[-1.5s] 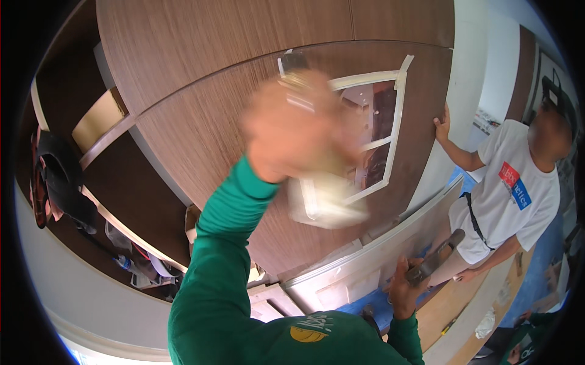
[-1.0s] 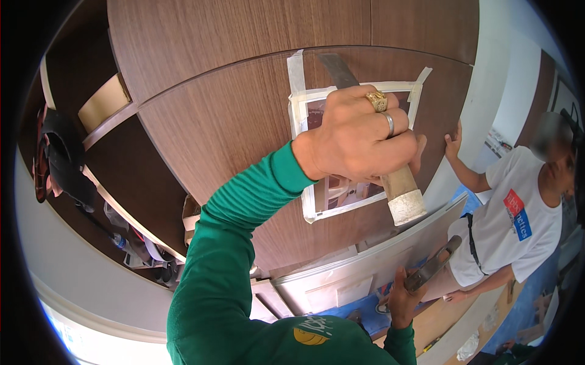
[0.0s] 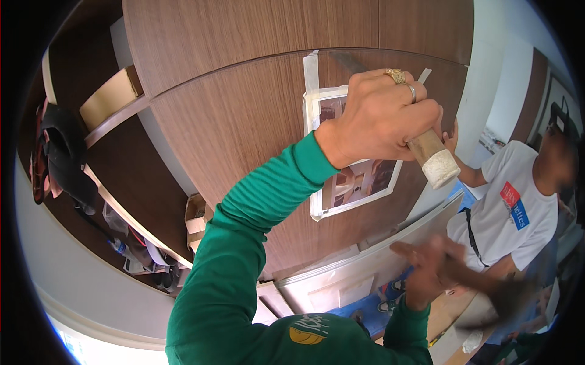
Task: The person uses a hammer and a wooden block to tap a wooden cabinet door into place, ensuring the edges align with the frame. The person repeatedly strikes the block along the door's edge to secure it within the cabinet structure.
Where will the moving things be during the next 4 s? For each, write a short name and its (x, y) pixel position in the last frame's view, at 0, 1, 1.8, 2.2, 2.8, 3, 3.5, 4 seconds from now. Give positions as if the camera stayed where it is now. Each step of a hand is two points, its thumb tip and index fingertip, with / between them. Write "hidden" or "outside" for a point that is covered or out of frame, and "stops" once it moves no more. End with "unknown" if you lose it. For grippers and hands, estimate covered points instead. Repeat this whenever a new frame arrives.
wood-handled steel chisel: (402, 123) (378, 241) (424, 272) (432, 277) (442, 321) (444, 309) (481, 283) (494, 283)
wood-handled claw hammer: (469, 277) (431, 331) (387, 356) (437, 341) (437, 341) (437, 341) hidden hidden
left hand: (432, 118)/(413, 121) (438, 251)/(430, 248) (434, 257)/(433, 260) (439, 263)/(441, 270) (449, 284)/(444, 290) (464, 290)/(467, 291) (493, 275)/(491, 279) (507, 274)/(505, 278)
right hand: (424, 245)/(423, 246) (396, 328)/(398, 330) (363, 361)/outside (409, 332)/(412, 334) (461, 309)/(452, 311) (462, 299)/(452, 301) (491, 279)/(484, 278) (505, 274)/(497, 275)

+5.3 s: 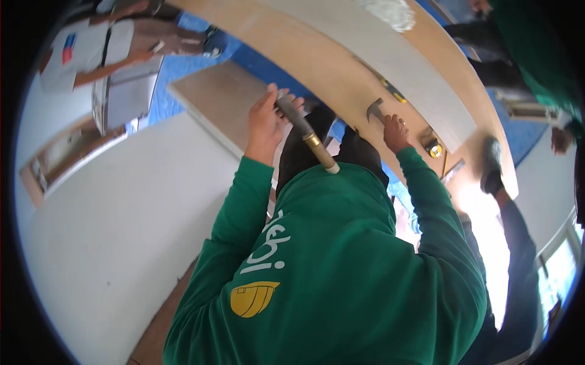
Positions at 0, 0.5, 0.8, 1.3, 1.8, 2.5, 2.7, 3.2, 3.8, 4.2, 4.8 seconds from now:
wood-handled steel chisel: (309, 136) (267, 102) (227, 81) (296, 51) (291, 39) (101, 1) (101, 1) (284, 31) (254, 20) (188, 18) (172, 21)
left hand: (270, 88)/(282, 93) (216, 66)/(243, 65) (169, 71)/(202, 54) (187, 77)/(200, 76) (183, 58)/(192, 60) unknown
right hand: (391, 130)/(388, 122) (265, 106)/(273, 119) (229, 83)/(241, 99) (294, 63)/(305, 55) (291, 46)/(299, 41) unknown

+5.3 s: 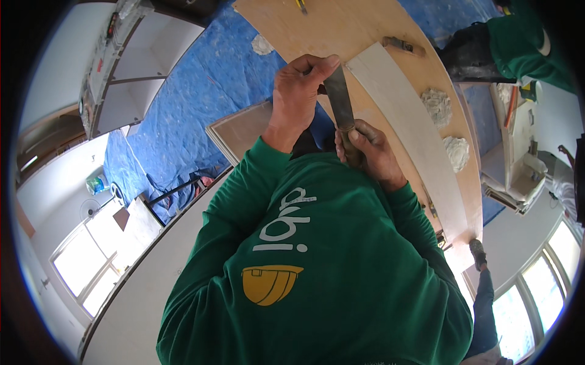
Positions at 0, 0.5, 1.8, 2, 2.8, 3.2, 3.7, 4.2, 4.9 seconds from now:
wood-handled steel chisel: (345, 122) (351, 117) (354, 118) (354, 119) (350, 121) (339, 121) (371, 116) (376, 111) hidden
left hand: (330, 59)/(336, 63) (283, 32)/(336, 51) (308, 48)/(336, 55) (341, 73)/(339, 59) (332, 65)/(334, 66) (321, 60)/(323, 63) (302, 102)/(305, 103) (252, 78)/(258, 81) (156, 70)/(166, 71)
right hand: (355, 131)/(338, 134) (360, 126)/(344, 130) (363, 127)/(346, 131) (365, 128)/(346, 130) (360, 131)/(341, 135) (353, 130)/(339, 134) (368, 126)/(373, 118) (377, 118)/(380, 114) (270, 20)/(275, 22)

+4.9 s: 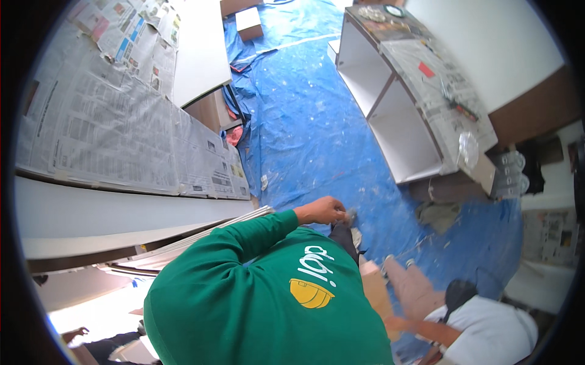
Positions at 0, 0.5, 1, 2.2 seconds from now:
left hand: (347, 214)/(343, 216) (289, 186)/(285, 195) (270, 122)/(272, 128) (268, 32)/(270, 36)
right hand: (354, 283)/(351, 284) (410, 207)/(411, 212) (370, 113)/(374, 119) (343, 20)/(347, 23)

